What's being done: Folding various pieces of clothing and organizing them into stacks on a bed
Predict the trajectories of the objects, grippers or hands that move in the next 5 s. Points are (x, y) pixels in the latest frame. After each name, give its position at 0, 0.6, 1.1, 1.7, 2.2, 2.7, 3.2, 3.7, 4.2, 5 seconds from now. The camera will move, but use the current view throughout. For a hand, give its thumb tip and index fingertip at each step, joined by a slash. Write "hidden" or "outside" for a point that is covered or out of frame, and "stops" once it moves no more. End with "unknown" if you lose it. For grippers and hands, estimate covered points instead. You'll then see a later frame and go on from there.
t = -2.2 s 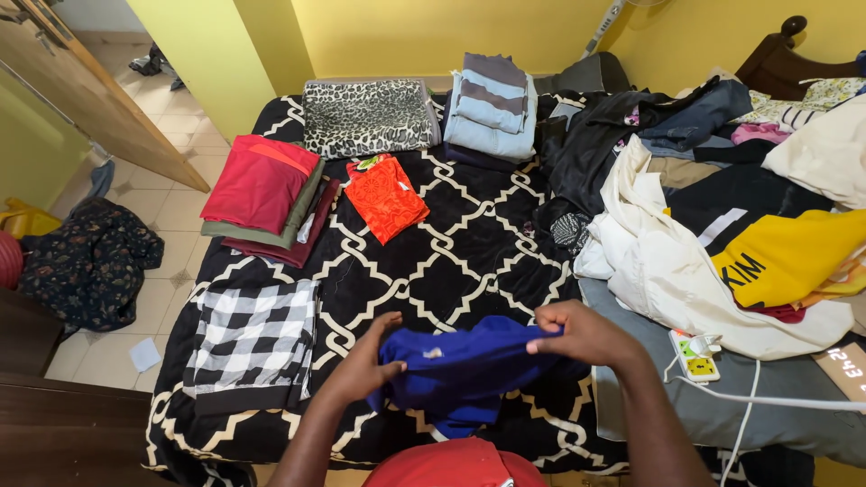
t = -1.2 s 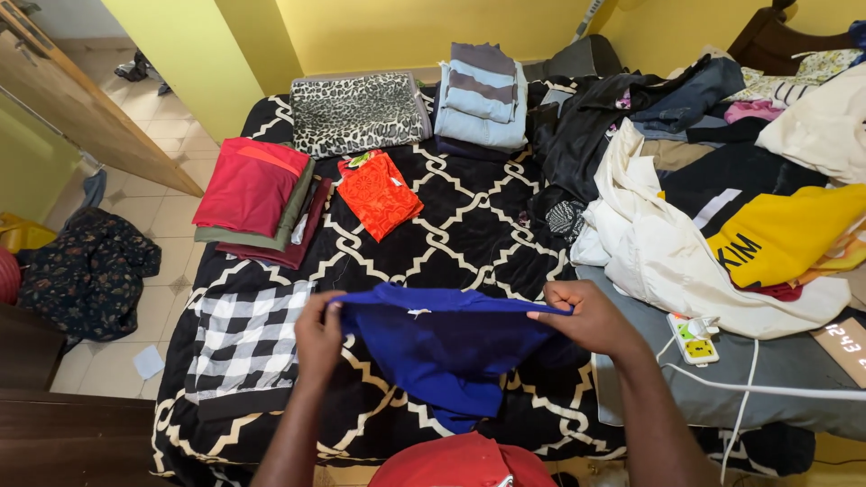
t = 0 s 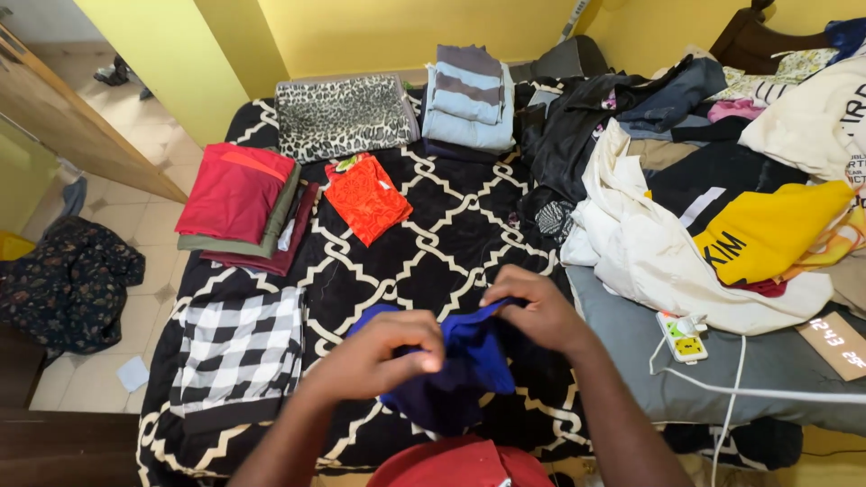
royal blue t-shirt: (453, 368) (442, 382) (428, 340) (439, 337) (464, 317) (446, 325) (442, 336) (447, 361) (457, 379) (478, 336)
left hand: (439, 357)/(438, 364) (448, 339)/(480, 288) (403, 264)/(409, 259) (408, 290)/(408, 286) (329, 307)/(320, 316) (334, 310)/(329, 319) (414, 286)/(415, 280) (447, 338)/(439, 284) (439, 367)/(456, 330) (452, 289)/(436, 283)
right hand: (491, 306)/(482, 307) (457, 327)/(461, 315) (464, 336)/(474, 335) (471, 301)/(463, 302) (557, 242)/(563, 251) (570, 241)/(561, 252) (452, 286)/(450, 292) (447, 321)/(440, 314) (486, 354)/(459, 366) (526, 306)/(521, 299)

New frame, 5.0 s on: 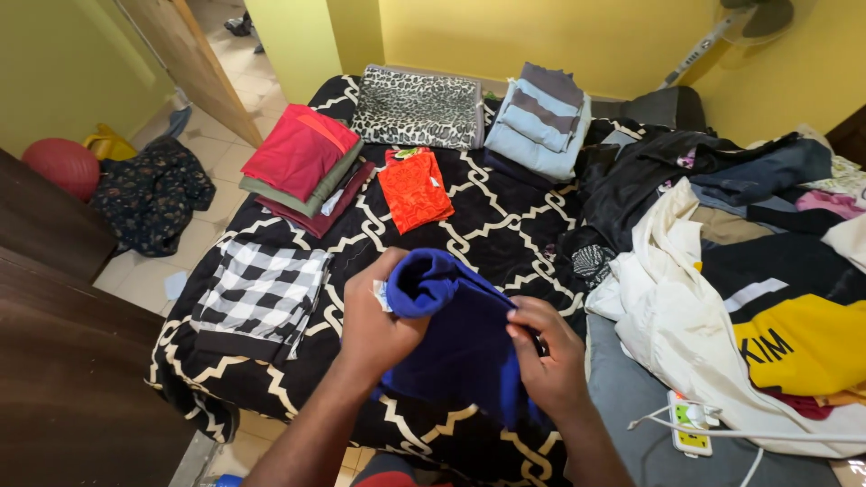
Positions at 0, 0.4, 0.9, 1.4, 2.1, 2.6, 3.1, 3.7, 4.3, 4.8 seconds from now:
royal blue t-shirt: (453, 338) (425, 326) (385, 307) (352, 296) (347, 294) (386, 264) (406, 217) (421, 207) (394, 287) (405, 222)
left hand: (438, 284)/(426, 275) (430, 284)/(419, 275) (378, 271)/(377, 268) (344, 247)/(346, 240) (330, 230)/(338, 217) (378, 199)/(383, 185) (345, 146)/(344, 126) (277, 160)/(299, 136) (350, 233)/(360, 220) (408, 112)/(400, 77)
right hand: (513, 327)/(510, 318) (483, 334)/(466, 333) (407, 335)/(414, 330) (384, 317)/(387, 319) (395, 319)/(391, 304) (453, 291)/(452, 304) (512, 239)/(522, 219) (627, 212)/(662, 191) (460, 259)/(452, 226) (431, 168)/(443, 168)

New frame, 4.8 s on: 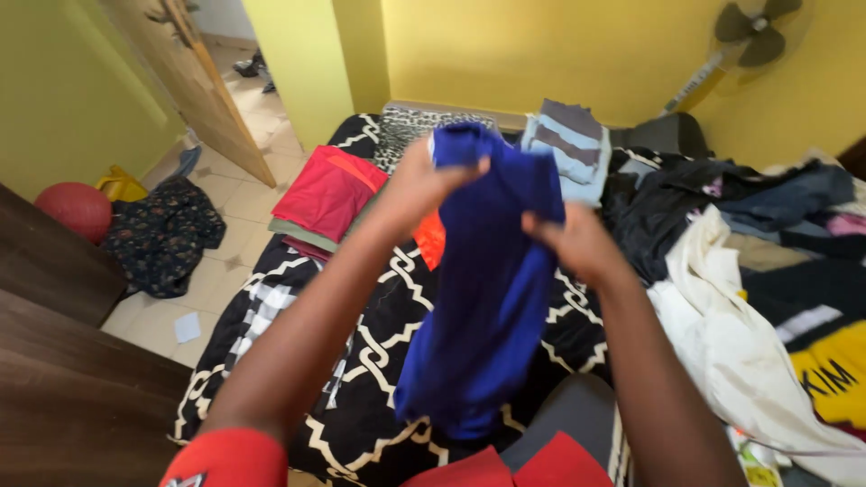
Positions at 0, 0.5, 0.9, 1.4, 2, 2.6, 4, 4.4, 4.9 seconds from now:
royal blue t-shirt: (484, 277) (516, 192) (451, 335) (450, 342) (434, 369) (435, 363) (434, 359) (436, 362) (445, 327)
left hand: (498, 171)/(485, 136) (473, 195)/(481, 176) (360, 452)/(384, 444) (395, 434)/(374, 403) (336, 461)/(328, 448) (400, 472)/(396, 438) (381, 447)/(375, 425) (355, 451)/(352, 455) (370, 351)/(385, 350)
right hand: (508, 221)/(515, 219) (567, 202)/(562, 185) (471, 470)/(456, 473) (477, 363)/(481, 353) (465, 386)/(476, 395) (497, 326)/(513, 319) (504, 317)/(497, 312) (415, 450)/(398, 409) (434, 386)/(419, 355)

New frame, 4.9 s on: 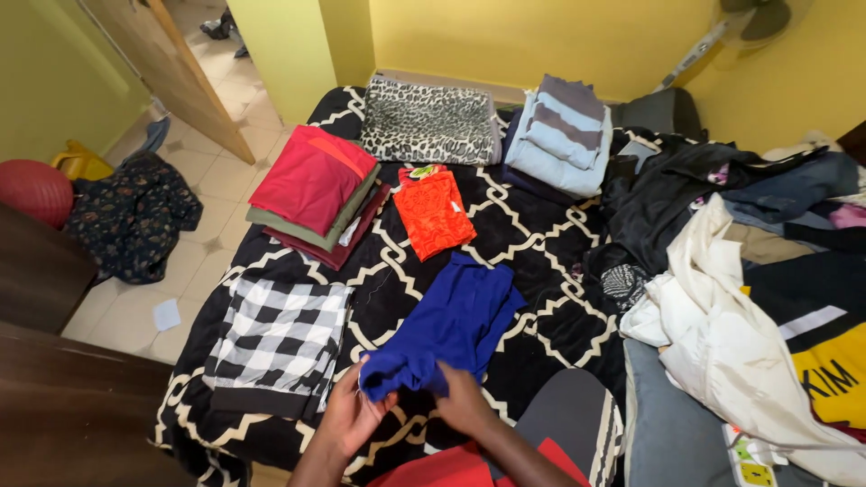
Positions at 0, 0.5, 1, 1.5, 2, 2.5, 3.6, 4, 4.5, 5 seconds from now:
royal blue t-shirt: (447, 327) (435, 296) (455, 294) (462, 317) (471, 274) (496, 225) (494, 248) (505, 225) (477, 269) (488, 302)
left hand: (365, 357)/(382, 355) (425, 312)/(439, 280) (448, 244)/(482, 237) (438, 318)/(465, 272) (304, 153)/(319, 145) (267, 116)/(284, 111) (154, 59)/(189, 59) (194, 75)/(223, 58) (337, 179)/(275, 192) (333, 229)/(336, 243)
right hand: (436, 391)/(419, 358) (435, 370)/(432, 299) (470, 310)/(472, 270) (522, 280)/(509, 270) (614, 213)/(609, 198) (788, 148)/(766, 122) outside (849, 129)/(823, 109) (671, 181)/(700, 212) (651, 207)/(647, 213)

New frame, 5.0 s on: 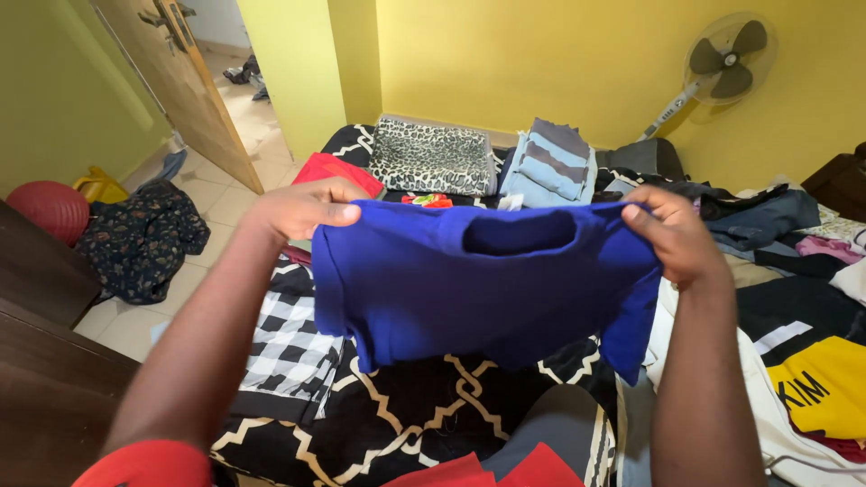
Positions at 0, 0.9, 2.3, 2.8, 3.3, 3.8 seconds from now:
royal blue t-shirt: (487, 281) (474, 322) (472, 282) (461, 284) (487, 263) (523, 175)
left hand: (364, 208)/(361, 226) (489, 284)/(486, 274) (494, 226)/(493, 209) (486, 221)/(485, 211) (459, 196)/(463, 175) (490, 75)/(485, 77)
right hand: (621, 207)/(619, 214) (495, 255)/(491, 252) (523, 285)/(512, 272) (496, 345)/(496, 341) (608, 298)/(605, 281) (691, 161)/(689, 152)

